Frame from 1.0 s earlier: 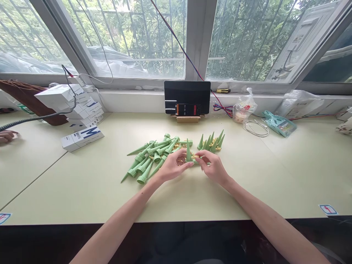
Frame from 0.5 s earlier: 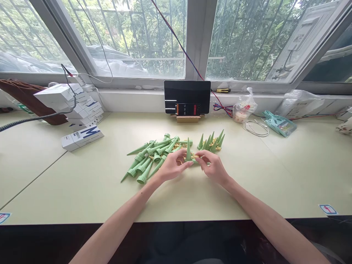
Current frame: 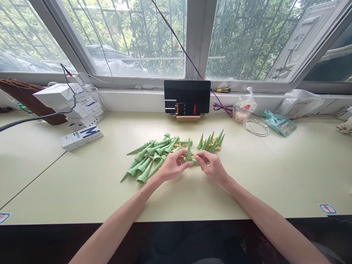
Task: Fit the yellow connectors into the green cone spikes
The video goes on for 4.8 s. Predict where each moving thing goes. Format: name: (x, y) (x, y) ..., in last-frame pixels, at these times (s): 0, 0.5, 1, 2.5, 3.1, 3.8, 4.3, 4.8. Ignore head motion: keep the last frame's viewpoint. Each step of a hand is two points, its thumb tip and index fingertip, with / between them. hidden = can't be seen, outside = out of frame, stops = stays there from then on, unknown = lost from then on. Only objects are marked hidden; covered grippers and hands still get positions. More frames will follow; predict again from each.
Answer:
right hand: (196, 158)/(196, 160) (197, 156)/(199, 164) (198, 156)/(203, 167) (196, 158)/(196, 161) (196, 158)/(196, 161) (197, 159)/(195, 159) stops

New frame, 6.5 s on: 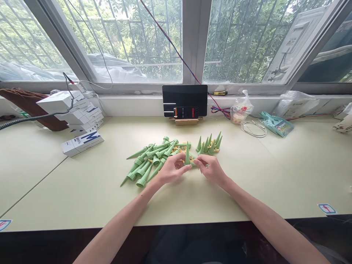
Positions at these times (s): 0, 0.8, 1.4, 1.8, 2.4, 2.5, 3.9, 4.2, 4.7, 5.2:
right hand: (194, 160)/(197, 168) (194, 162)/(194, 163) (193, 162)/(193, 161) (194, 161)/(195, 167) (193, 162)/(193, 163) (193, 162)/(194, 164) (194, 161)/(194, 165) (194, 160)/(197, 169) (193, 162)/(194, 164) (193, 162)/(196, 167)

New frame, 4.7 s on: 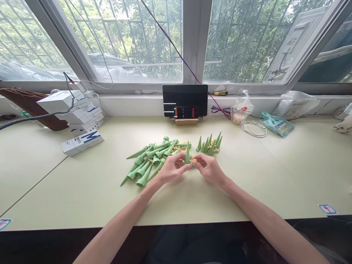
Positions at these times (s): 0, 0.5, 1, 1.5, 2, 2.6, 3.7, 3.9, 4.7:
right hand: (193, 162)/(194, 164) (193, 162)/(196, 167) (195, 161)/(201, 169) (193, 163)/(197, 171) (191, 165)/(191, 168) (191, 166)/(191, 168) (193, 165)/(192, 173) stops

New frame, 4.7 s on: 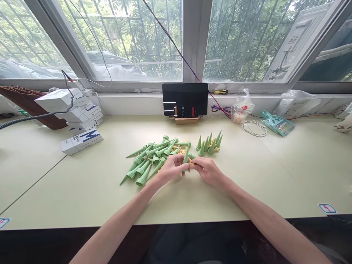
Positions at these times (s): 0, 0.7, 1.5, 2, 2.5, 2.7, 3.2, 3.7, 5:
left hand: (193, 165)/(192, 164) (193, 166)/(193, 165) (193, 167)/(193, 166) (193, 167)/(193, 166) (193, 168)/(193, 167) (193, 167)/(193, 166) (190, 159)/(194, 158) (192, 161)/(198, 158) (193, 164)/(197, 166)
right hand: (191, 166)/(192, 171) (192, 165)/(192, 172) (192, 166)/(192, 173) (192, 166)/(194, 174) (193, 166)/(194, 174) (193, 165)/(194, 174) (192, 164)/(201, 173) (190, 167)/(195, 175) (189, 168)/(195, 173)

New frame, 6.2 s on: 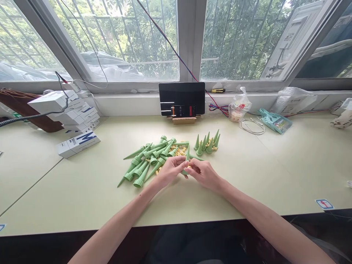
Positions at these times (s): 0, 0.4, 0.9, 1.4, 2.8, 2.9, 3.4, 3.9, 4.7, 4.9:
green cone spike: (188, 159) (187, 159) (183, 155) (183, 156) (184, 155) (184, 154) (189, 161) (204, 153) stops
left hand: (191, 164)/(191, 168) (191, 164)/(190, 168) (189, 163)/(190, 157) (190, 163)/(189, 163) (189, 162)/(190, 158) (190, 162)/(190, 157) (193, 170)/(192, 162) (189, 164)/(191, 159) (187, 163)/(190, 162) (188, 163)/(190, 163)
right hand: (186, 168)/(193, 173) (187, 168)/(192, 173) (191, 163)/(193, 165) (191, 164)/(191, 167) (190, 163)/(192, 167) (191, 162)/(192, 166) (194, 157)/(193, 154) (211, 147)/(211, 151) (206, 147)/(209, 153) (207, 146)/(210, 153)

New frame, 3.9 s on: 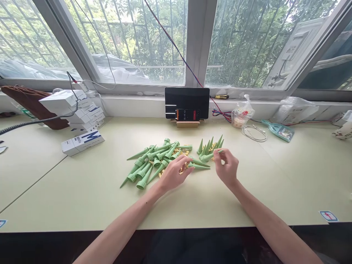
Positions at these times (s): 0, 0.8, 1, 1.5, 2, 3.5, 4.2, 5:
green cone spike: (208, 157) (209, 157) (210, 158) (212, 160) (210, 158) (205, 151) stops
green cone spike: (198, 167) (198, 167) (198, 167) (198, 167) (198, 167) (197, 169) (193, 163) (184, 148)
left hand: (193, 168)/(194, 163) (191, 166)/(193, 166) (191, 167)/(193, 167) (191, 167)/(193, 167) (191, 167)/(194, 167) (187, 161)/(190, 162) (192, 169)/(192, 159) (188, 157)/(187, 157)
right hand: (216, 152)/(215, 156) (210, 152)/(212, 157) (211, 151)/(213, 158) (214, 154)/(214, 159) (211, 152)/(212, 157) (199, 171)/(197, 169) (197, 159)/(194, 163) (194, 163)/(192, 165)

